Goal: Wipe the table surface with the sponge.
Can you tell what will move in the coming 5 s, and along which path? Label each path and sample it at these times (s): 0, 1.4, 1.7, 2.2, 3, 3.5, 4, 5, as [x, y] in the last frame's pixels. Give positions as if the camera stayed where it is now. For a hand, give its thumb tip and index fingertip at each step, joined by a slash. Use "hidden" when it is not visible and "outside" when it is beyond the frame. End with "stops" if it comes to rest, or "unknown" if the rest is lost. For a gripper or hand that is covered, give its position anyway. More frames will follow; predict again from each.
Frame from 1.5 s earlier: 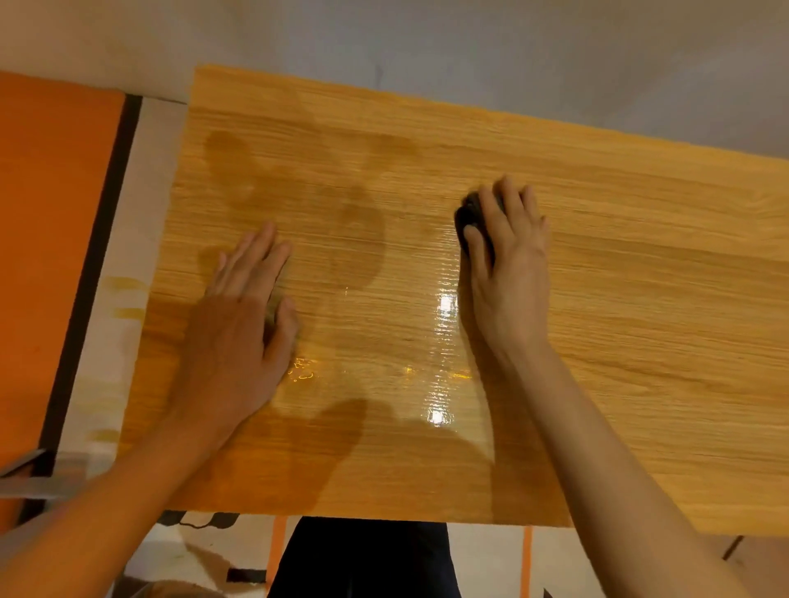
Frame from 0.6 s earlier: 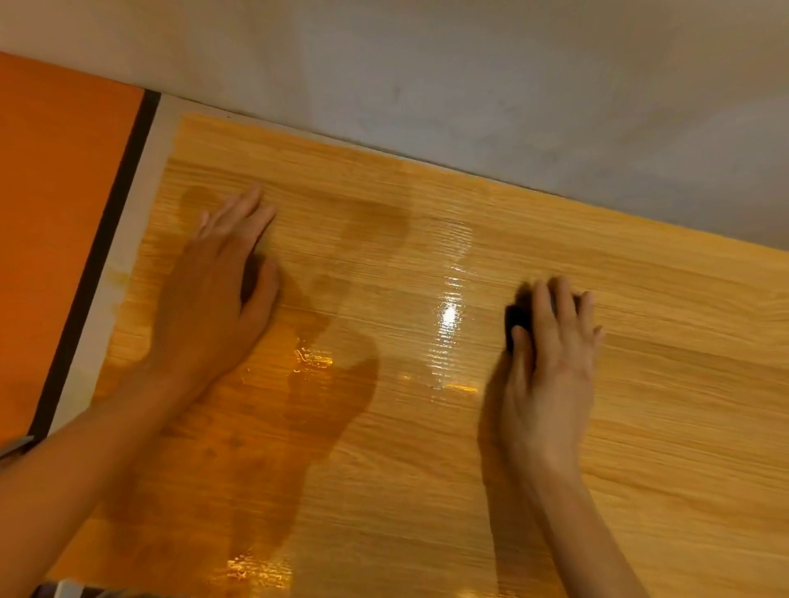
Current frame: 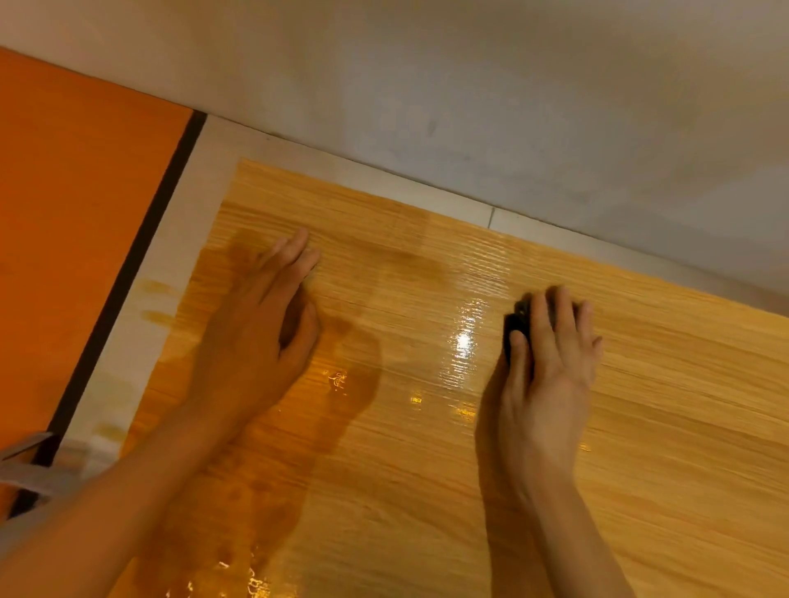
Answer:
black sponge: [520, 327] [357, 217] [500, 234] [483, 227] [268, 169] [273, 169] [220, 285] [193, 318]
left hand: [315, 301]/[316, 250] [314, 302]/[314, 249] [313, 302]/[313, 245] [313, 302]/[313, 243] [266, 348]/[259, 294] [229, 395]/[212, 342] [229, 394]/[210, 336] [227, 429]/[202, 367]
right hand: [525, 332]/[542, 292] [363, 226]/[367, 182] [501, 233]/[516, 210] [490, 189]/[501, 232] [263, 136]/[292, 157] [267, 137]/[295, 158] [219, 294]/[212, 253] [201, 326]/[188, 282]

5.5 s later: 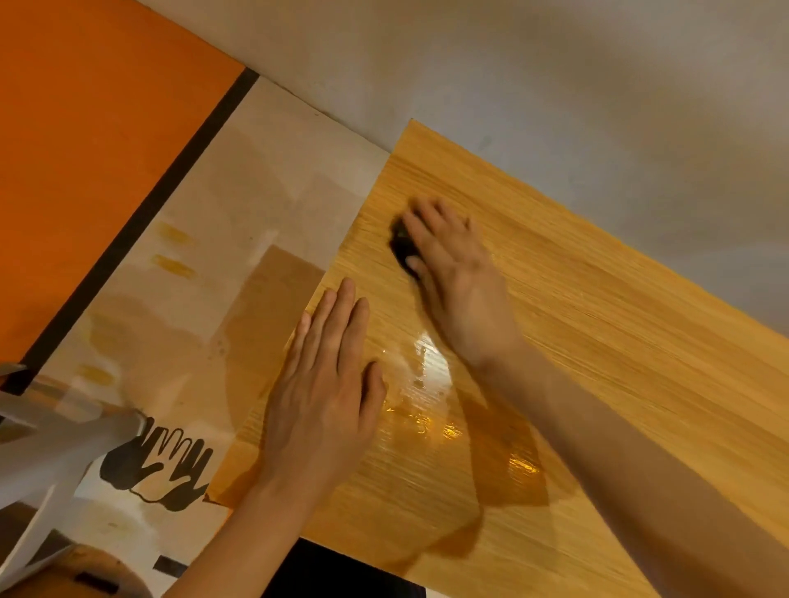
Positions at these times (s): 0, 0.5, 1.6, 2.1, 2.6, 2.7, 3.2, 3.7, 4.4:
black sponge: [407, 243] [463, 246] [395, 176] [372, 155] [383, 156] [365, 173] [347, 231] [354, 271] [281, 374]
left hand: [373, 359]/[355, 297] [372, 357]/[357, 297] [345, 410]/[309, 360] [342, 407]/[307, 359] [329, 417]/[294, 371] [288, 449]/[252, 404] [249, 483]/[211, 439] [246, 501]/[181, 465] [270, 516]/[187, 481]
right hand: [417, 254]/[415, 210] [471, 259]/[473, 217] [396, 176]/[377, 153] [351, 130]/[382, 149] [365, 131]/[385, 151] [350, 147]/[366, 169] [342, 221]/[325, 197] [352, 275]/[337, 230] [281, 382]/[266, 333]

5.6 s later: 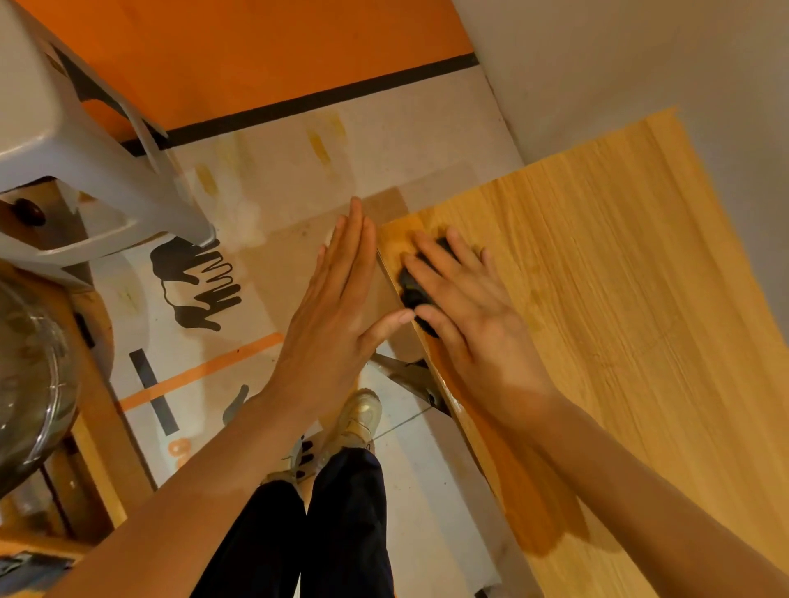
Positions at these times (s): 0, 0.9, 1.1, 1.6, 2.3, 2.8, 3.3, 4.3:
black sponge: [420, 285] [420, 288] [484, 246] [497, 260] [529, 297] [563, 316] [557, 367] [404, 295]
left hand: [413, 302]/[365, 216] [384, 286]/[368, 215] [402, 288]/[392, 221] [409, 288]/[393, 219] [416, 297]/[393, 221] [415, 297]/[389, 221] [413, 298]/[391, 221] [376, 262]/[385, 213]
right hand: [423, 298]/[415, 251] [421, 292]/[429, 246] [491, 244]/[496, 204] [505, 263]/[512, 221] [533, 310]/[545, 274] [571, 321]/[587, 291] [557, 381]/[574, 345] [400, 321]/[393, 272]

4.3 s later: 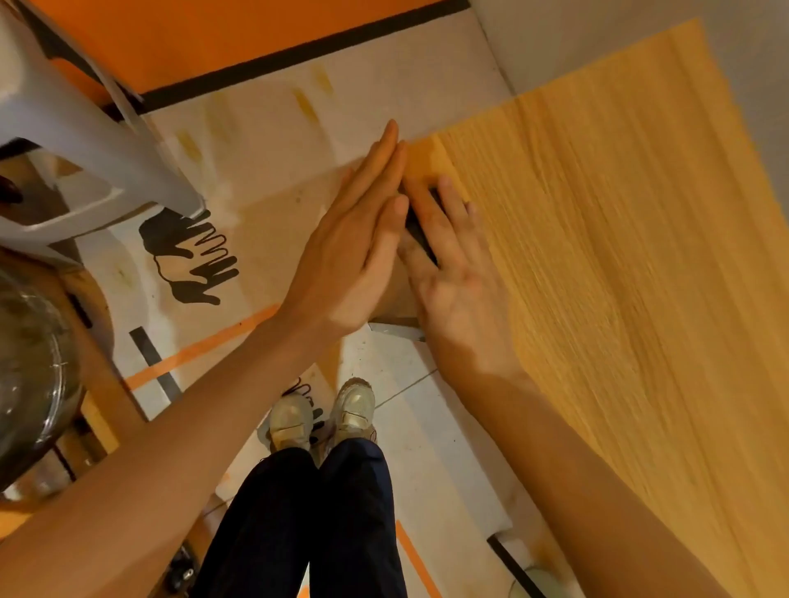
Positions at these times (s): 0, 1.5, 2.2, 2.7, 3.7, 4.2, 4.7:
black sponge: [422, 231] [439, 127] [468, 110] [622, 43] [564, 150] [493, 225] [505, 251]
left hand: [393, 191]/[397, 140] [437, 230]/[382, 164] [447, 228]/[383, 157] [447, 217]/[389, 151] [461, 229]/[463, 127] [449, 233]/[463, 148] [451, 282]/[489, 224]
right hand: [419, 258]/[408, 207] [433, 96]/[442, 126] [456, 87]/[466, 115] [621, 19]/[615, 36] [574, 115]/[551, 130] [479, 235]/[527, 201] [461, 297]/[486, 248]

